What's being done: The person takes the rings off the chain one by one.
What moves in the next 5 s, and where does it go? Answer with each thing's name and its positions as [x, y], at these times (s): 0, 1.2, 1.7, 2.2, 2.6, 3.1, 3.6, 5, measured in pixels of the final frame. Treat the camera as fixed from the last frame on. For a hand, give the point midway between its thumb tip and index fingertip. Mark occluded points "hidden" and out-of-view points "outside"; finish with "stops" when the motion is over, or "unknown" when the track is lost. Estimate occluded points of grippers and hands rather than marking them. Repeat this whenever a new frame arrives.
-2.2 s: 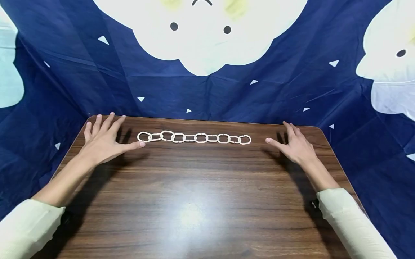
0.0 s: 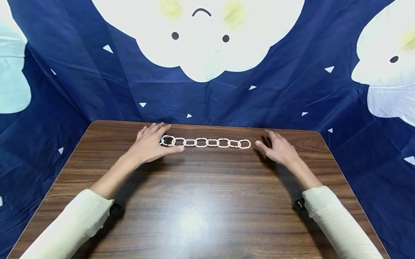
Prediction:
left hand: [170, 136] [182, 141] [188, 141] [192, 142] [195, 145] [203, 148] [210, 149] [226, 147]
right hand: [256, 135] [252, 140] [252, 141] [251, 141] [248, 144] [247, 144] [245, 144] [245, 143]

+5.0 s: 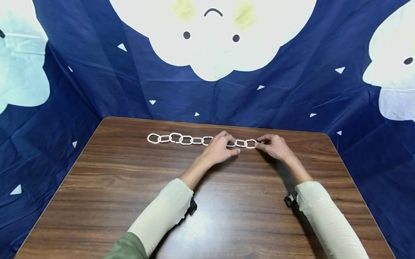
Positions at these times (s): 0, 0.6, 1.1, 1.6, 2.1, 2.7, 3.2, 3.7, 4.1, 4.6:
white plastic ring: [251, 144] [251, 144] [251, 144] [250, 145] [250, 145] [248, 144] [246, 143] [242, 141] [238, 140] [233, 138]
left hand: [233, 146] [237, 146] [239, 143] [241, 140] [240, 144] [239, 145] [237, 143] [233, 140] [229, 138] [224, 136]
right hand: [251, 142] [251, 142] [251, 142] [249, 142] [249, 142] [249, 142] [247, 143] [243, 142] [239, 141] [234, 139]

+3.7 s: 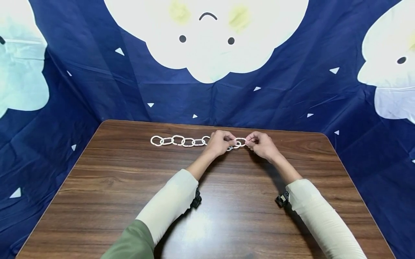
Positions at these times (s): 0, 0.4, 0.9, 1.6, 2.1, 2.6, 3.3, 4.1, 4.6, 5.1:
white plastic ring chain: [198, 142] [197, 142] [191, 143] [215, 144] [213, 144] [212, 143] [209, 142] [206, 142] stops
white plastic ring: [240, 142] [236, 141] [231, 139] [227, 134] [225, 132] [223, 130] [222, 126] [220, 120] stops
left hand: [231, 141] [227, 139] [221, 137] [217, 134] [215, 132] [213, 131] [211, 126] [209, 121] stops
right hand: [241, 143] [237, 142] [232, 140] [228, 135] [225, 133] [223, 130] [221, 125] [219, 121] stops

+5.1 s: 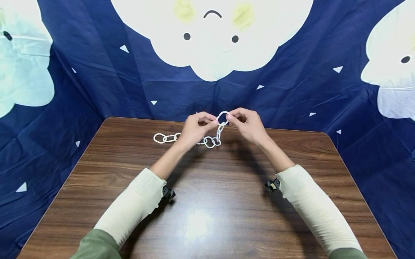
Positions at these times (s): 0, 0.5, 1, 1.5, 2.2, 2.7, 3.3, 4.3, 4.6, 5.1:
white plastic ring: [223, 118] [223, 118] [222, 119] [225, 119] [227, 123] [227, 127] [227, 131] [230, 134] [232, 136] [241, 140]
right hand: [221, 117] [222, 117] [221, 117] [223, 117] [226, 122] [225, 127] [225, 132] [228, 135] [231, 137] [239, 139]

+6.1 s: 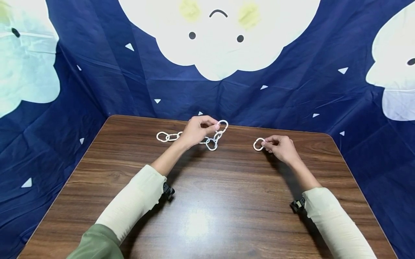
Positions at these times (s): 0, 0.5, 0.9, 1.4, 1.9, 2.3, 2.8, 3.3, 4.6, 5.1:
white plastic ring: [259, 144] [265, 145] [268, 144] [269, 144] [269, 144] [268, 145] [268, 145] [268, 145] hidden hidden
right hand: [258, 144] [264, 144] [267, 144] [269, 145] [269, 145] [269, 142] [260, 136] [252, 133] [226, 125] [222, 124]

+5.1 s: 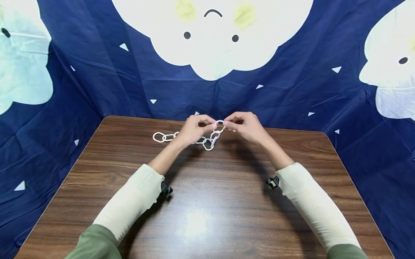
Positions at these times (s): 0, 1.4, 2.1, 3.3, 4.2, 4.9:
left hand: [212, 125] [210, 125] [211, 125] [208, 133] stops

